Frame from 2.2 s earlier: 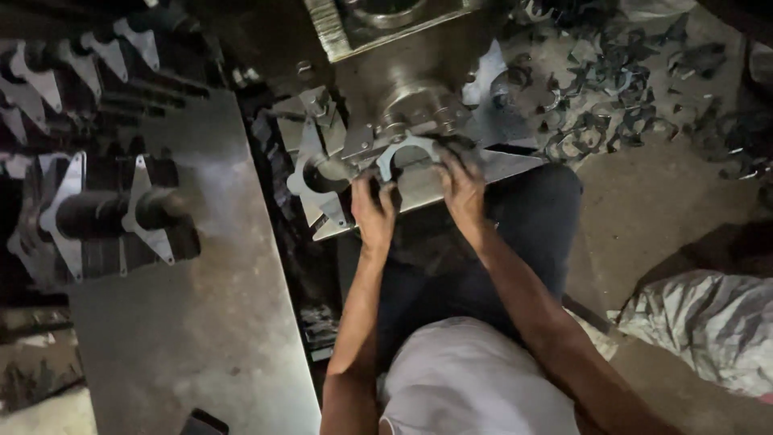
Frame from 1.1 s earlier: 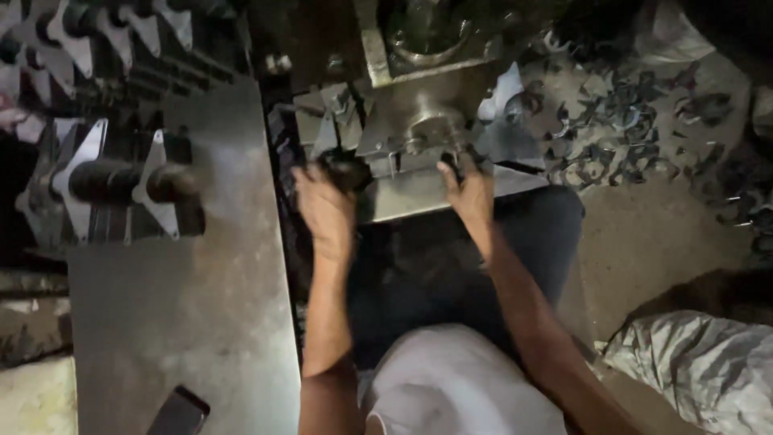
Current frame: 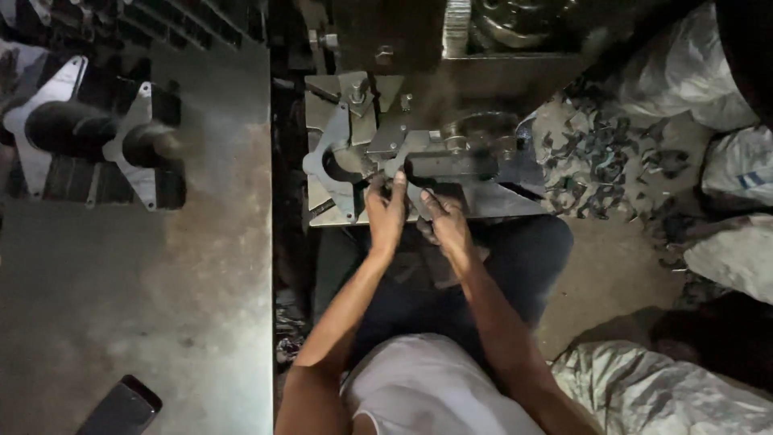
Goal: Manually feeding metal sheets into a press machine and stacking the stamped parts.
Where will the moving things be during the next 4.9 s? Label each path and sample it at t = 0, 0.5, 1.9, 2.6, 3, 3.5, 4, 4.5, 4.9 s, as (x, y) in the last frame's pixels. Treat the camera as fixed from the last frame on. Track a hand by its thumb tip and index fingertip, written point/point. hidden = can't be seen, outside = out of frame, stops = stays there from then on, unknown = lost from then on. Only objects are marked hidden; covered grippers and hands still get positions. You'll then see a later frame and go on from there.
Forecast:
curved steel bracket plate: (400, 167) (408, 160) (452, 150) (527, 151) (482, 152) (472, 174) (470, 189) (483, 198) (491, 203)
dark metal offcut: hidden hidden hidden (520, 165) (635, 336) hidden hidden hidden hidden
left hand: (401, 175)/(401, 185) (403, 203)/(396, 190) (432, 190)/(434, 185) (453, 163)/(476, 148) (428, 178)/(442, 167) (414, 207)/(424, 199) (422, 224)/(418, 203) (422, 213)/(417, 199) (425, 210)/(417, 198)
right hand: (424, 193)/(417, 202) (447, 177)/(436, 182) (454, 186)/(446, 176) (502, 191)/(527, 176) (550, 255)/(566, 253) (551, 263)/(560, 252) (448, 250)/(455, 229) (470, 224)/(480, 212) (497, 214)/(495, 208)

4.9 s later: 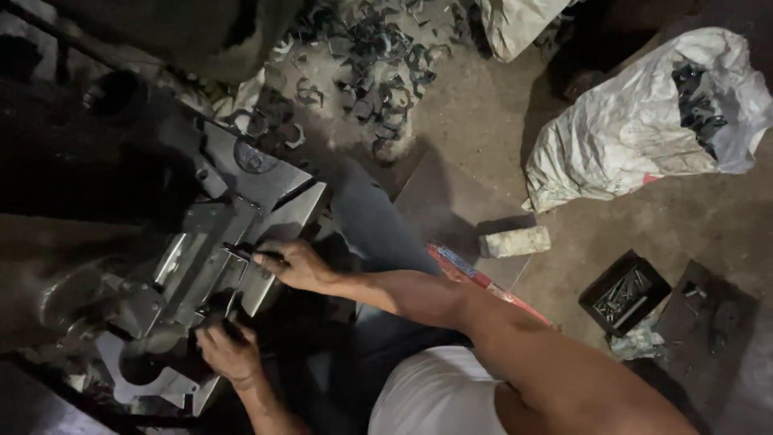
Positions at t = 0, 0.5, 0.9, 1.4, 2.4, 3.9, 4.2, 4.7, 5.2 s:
curved steel bracket plate: (226, 275) (224, 272) (221, 266) (214, 260) (212, 273) (207, 272) (182, 279) (168, 281) (165, 285)
left hand: (232, 314)/(218, 316) (227, 312)/(216, 313) (226, 301)/(216, 307) (229, 297)/(217, 299) (222, 301)/(214, 303) (207, 302)/(207, 304) (190, 310)/(167, 313) (189, 325)/(173, 326) (182, 331)/(170, 331)
right hand: (255, 262)/(255, 255) (256, 264)/(254, 258) (253, 257)/(254, 250) (251, 253)/(247, 246) (245, 362)/(201, 317) (248, 284)/(222, 245) (252, 267)/(230, 248) (218, 262)/(208, 254) (213, 260)/(198, 255)

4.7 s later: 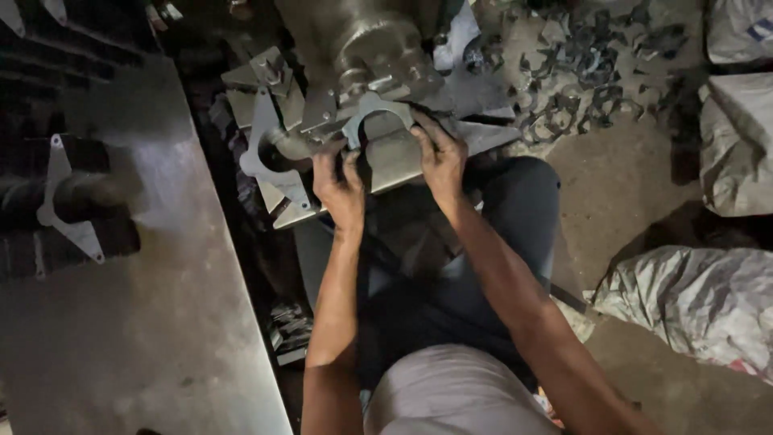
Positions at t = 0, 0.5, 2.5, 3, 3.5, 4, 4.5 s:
curved steel bracket plate: (372, 104) (369, 105) (480, 35) (476, 37) (459, 95) (405, 171) hidden
curved steel bracket plate: (256, 162) (256, 162) hidden hidden hidden (243, 113) (227, 111)
right hand: (415, 128)/(416, 113) (416, 123)/(412, 107) (490, 54)/(481, 65) (488, 54)/(477, 74) (467, 89)/(461, 85) (454, 182)/(452, 163) (454, 162)/(459, 159)

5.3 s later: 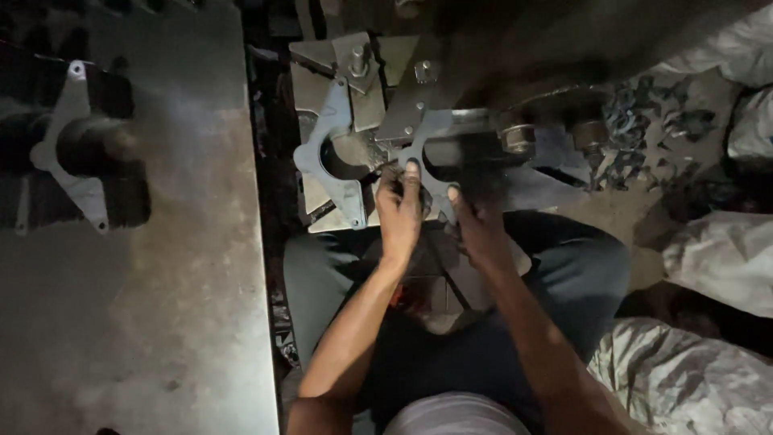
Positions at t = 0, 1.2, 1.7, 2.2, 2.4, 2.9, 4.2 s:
curved steel bracket plate: (414, 157) (449, 155) (443, 169) (475, 158) (492, 160) (487, 165) (497, 155)
left hand: (414, 167)/(417, 181) (406, 167)/(407, 140) (431, 183)/(431, 176) (462, 194)/(466, 177) (463, 193)/(462, 175) (464, 203)/(467, 187) (454, 187)/(477, 166)
right hand: (450, 193)/(449, 199) (490, 182)/(477, 180) (496, 235)/(476, 233) (470, 206)/(469, 185) (503, 199)/(507, 180) (484, 216)/(486, 196) (512, 204)/(524, 182)

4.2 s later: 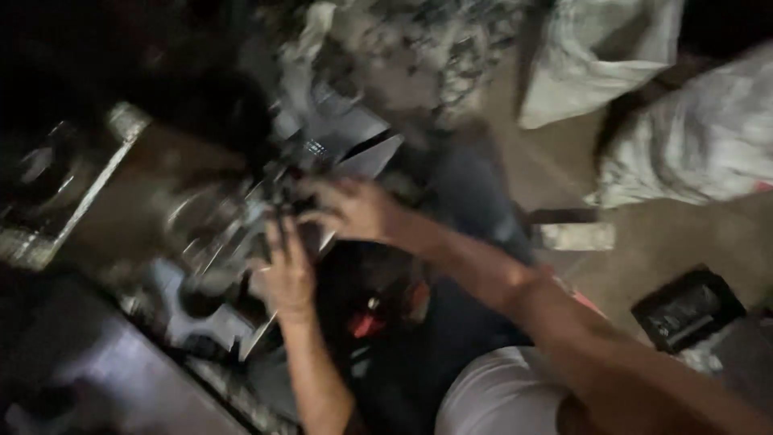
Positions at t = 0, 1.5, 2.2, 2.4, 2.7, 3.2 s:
curved steel bracket plate: (275, 205) (286, 192) (291, 203) (278, 172) (287, 188) (258, 192)
left hand: (289, 244)/(282, 218) (288, 220)/(276, 221) (299, 230)/(281, 230) (288, 202)/(260, 206) (309, 234)/(278, 218) (276, 246)/(249, 254)
right hand: (321, 220)/(297, 210) (415, 99)/(434, 73) (449, 197)/(409, 157) (362, 159)/(391, 92) (334, 207)/(333, 160) (309, 198)/(298, 187)

